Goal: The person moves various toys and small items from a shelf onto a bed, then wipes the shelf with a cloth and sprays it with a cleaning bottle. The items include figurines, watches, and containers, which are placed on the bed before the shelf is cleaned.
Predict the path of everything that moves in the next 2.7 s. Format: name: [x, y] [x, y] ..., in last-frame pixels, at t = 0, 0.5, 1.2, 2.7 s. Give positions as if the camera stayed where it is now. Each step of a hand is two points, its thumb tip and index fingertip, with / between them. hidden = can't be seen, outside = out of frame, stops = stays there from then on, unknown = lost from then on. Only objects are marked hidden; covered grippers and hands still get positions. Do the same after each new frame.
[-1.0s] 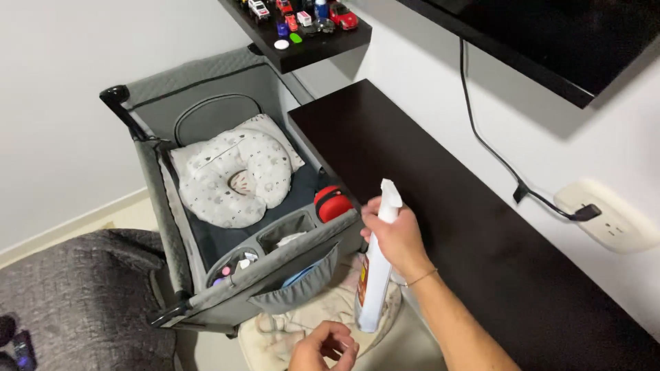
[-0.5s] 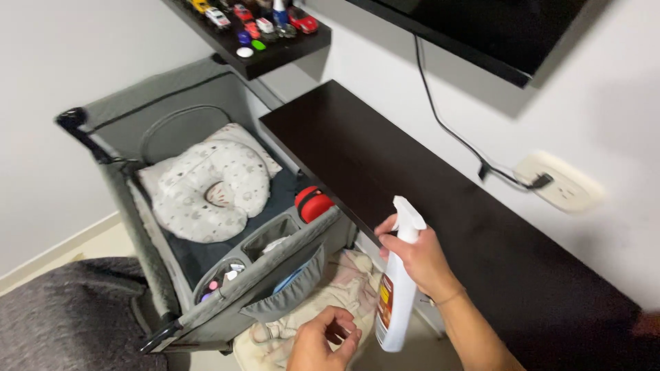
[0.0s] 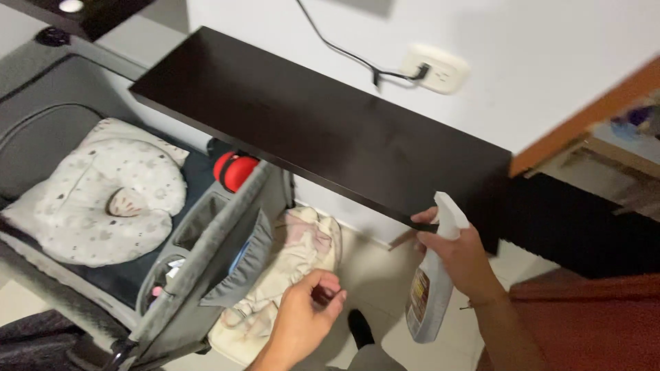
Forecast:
white spray bottle: [433, 273] [486, 296] outside outside
left hand: [342, 295]/[339, 288] [404, 316]/[399, 314] outside outside
right hand: [422, 236]/[422, 226] [463, 277]/[452, 252] outside outside

